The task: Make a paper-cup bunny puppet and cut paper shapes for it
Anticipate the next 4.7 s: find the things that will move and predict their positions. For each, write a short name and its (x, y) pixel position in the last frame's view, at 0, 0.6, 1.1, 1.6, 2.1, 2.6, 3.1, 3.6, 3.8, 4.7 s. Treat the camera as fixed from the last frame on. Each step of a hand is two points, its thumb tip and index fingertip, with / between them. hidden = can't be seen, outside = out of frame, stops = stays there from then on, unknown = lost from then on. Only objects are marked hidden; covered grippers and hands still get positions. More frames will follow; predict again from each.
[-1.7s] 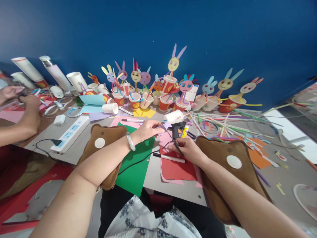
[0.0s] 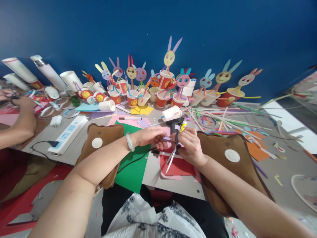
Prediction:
black-handled scissors: (175, 150) (186, 131) (184, 130) (187, 129) (186, 130) (185, 129) stops
left hand: (171, 134)/(169, 142) (172, 137)/(171, 135) (169, 138)/(174, 131) (175, 135)/(169, 137) (173, 129)/(166, 136) (173, 131)/(165, 136) (174, 133)/(168, 137) (175, 135)/(169, 141) (175, 135)/(169, 141) (169, 136)/(165, 139)
right hand: (177, 142)/(173, 144) (173, 133)/(175, 134) (170, 138)/(173, 140) (171, 136)/(175, 137) (171, 136)/(174, 137) (172, 134)/(172, 138) (173, 133)/(176, 137) (171, 137)/(176, 141) (171, 137)/(175, 142) (170, 137)/(173, 136)

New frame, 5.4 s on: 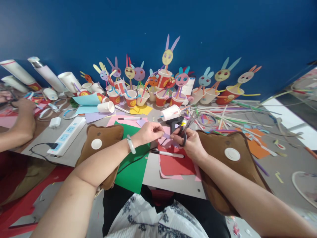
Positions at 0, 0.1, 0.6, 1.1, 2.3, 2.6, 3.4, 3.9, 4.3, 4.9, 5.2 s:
black-handled scissors: (184, 129) (185, 128) (182, 129) (182, 129) (187, 128) (185, 129) (182, 131) (187, 129) (183, 130) (169, 140) (169, 140)
small lilac paper piece: (166, 136) (167, 135) (166, 137) (167, 137) (169, 134) (168, 135) (167, 138) (169, 132) (166, 126) (156, 115) (157, 114)
left hand: (163, 133)/(162, 135) (164, 131)/(161, 133) (167, 135)/(164, 139) (164, 135)/(162, 137) (163, 127)/(162, 130) (171, 134)/(166, 135) (166, 136)/(164, 138) (174, 135)/(168, 134) (167, 127)/(162, 129) (156, 116)/(155, 119) (157, 115)/(155, 119)
right hand: (170, 136)/(174, 135) (171, 136)/(175, 134) (168, 137)/(171, 135) (170, 135)/(174, 134) (172, 133)/(176, 133) (170, 135)/(174, 135) (168, 138)/(172, 138) (173, 131)/(177, 132) (171, 133)/(173, 137) (170, 149)/(163, 153) (170, 149)/(164, 153)

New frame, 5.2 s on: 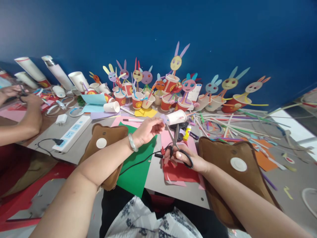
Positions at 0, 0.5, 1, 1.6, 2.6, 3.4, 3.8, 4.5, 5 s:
black-handled scissors: (175, 145) (175, 145) (176, 144) (176, 144) (178, 143) (179, 143) (177, 143) (191, 134) (186, 137)
small lilac paper piece: (163, 118) (164, 118) (164, 119) (164, 119) (170, 125) (170, 126) (170, 125) (172, 135) (172, 141)
left hand: (163, 119)/(161, 123) (164, 119)/(161, 123) (164, 119)/(161, 123) (164, 119)/(162, 123) (173, 127)/(169, 131) (173, 127)/(168, 130) (172, 126)/(167, 129) (171, 136)/(168, 137) (169, 147)/(168, 148)
right hand: (176, 154)/(168, 158) (177, 154)/(168, 157) (176, 154)/(169, 157) (177, 154)/(169, 157) (180, 151)/(169, 156) (182, 148)/(177, 163) (178, 148)/(176, 160) (179, 138)/(182, 148) (173, 144)/(175, 146)

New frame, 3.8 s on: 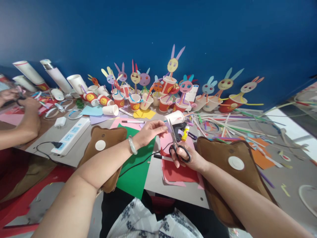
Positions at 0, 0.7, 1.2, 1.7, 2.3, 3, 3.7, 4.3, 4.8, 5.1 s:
black-handled scissors: (175, 143) (188, 134) (184, 137) (182, 137) (186, 136) (186, 137) (184, 139) (178, 139) (174, 143) (174, 142)
small lilac paper piece: (168, 126) (170, 136) (170, 142) (171, 141) (172, 137) (173, 137) (174, 138) (167, 131) (165, 128) (164, 128)
left hand: (170, 127)/(165, 130) (170, 136)/(166, 137) (168, 147)/(166, 148) (169, 141)/(167, 141) (177, 138)/(171, 139) (179, 140)/(171, 141) (178, 139)/(173, 142) (169, 133)/(166, 135) (166, 134)/(163, 135) (165, 133)/(161, 135)
right hand: (176, 148)/(175, 160) (177, 138)/(180, 148) (172, 145)/(174, 146) (171, 145)/(175, 148) (173, 141)/(176, 145) (173, 140)/(176, 146) (171, 144)/(176, 150) (172, 147)/(175, 151) (171, 152)/(178, 158) (170, 152)/(179, 158)

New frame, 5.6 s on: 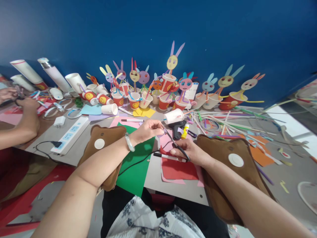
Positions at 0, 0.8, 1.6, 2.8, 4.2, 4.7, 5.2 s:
black-handled scissors: (173, 141) (174, 141) (175, 139) (184, 136) (182, 136) (182, 136) (187, 135)
small lilac paper piece: (163, 126) (164, 127) (166, 127) (174, 137) (169, 130) (170, 130) (173, 135)
left hand: (165, 132)/(161, 133) (165, 133)/(164, 132) (167, 132)/(165, 133) (177, 138)/(171, 140) (174, 130)/(168, 133) (174, 131)/(168, 133) (177, 137)/(171, 139)
right hand: (169, 152)/(179, 157) (170, 153)/(181, 157) (170, 148)/(180, 153) (172, 143)/(177, 145) (171, 143)/(173, 142) (171, 143)/(173, 142) (174, 140)/(173, 140)

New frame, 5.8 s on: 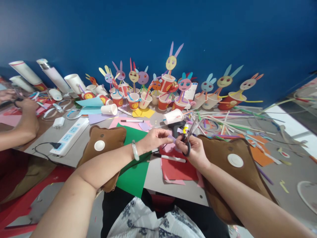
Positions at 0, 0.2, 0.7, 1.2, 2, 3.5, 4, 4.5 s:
black-handled scissors: (188, 137) (187, 137) (186, 138) (186, 138) (182, 140) (185, 136) (181, 137) (184, 137)
left hand: (178, 140)/(169, 143) (177, 139)/(169, 144) (175, 139)/(170, 143) (172, 137)/(168, 142) (175, 141)/(170, 145) (171, 138)/(166, 144) (170, 140)/(165, 144) (171, 137)/(167, 144)

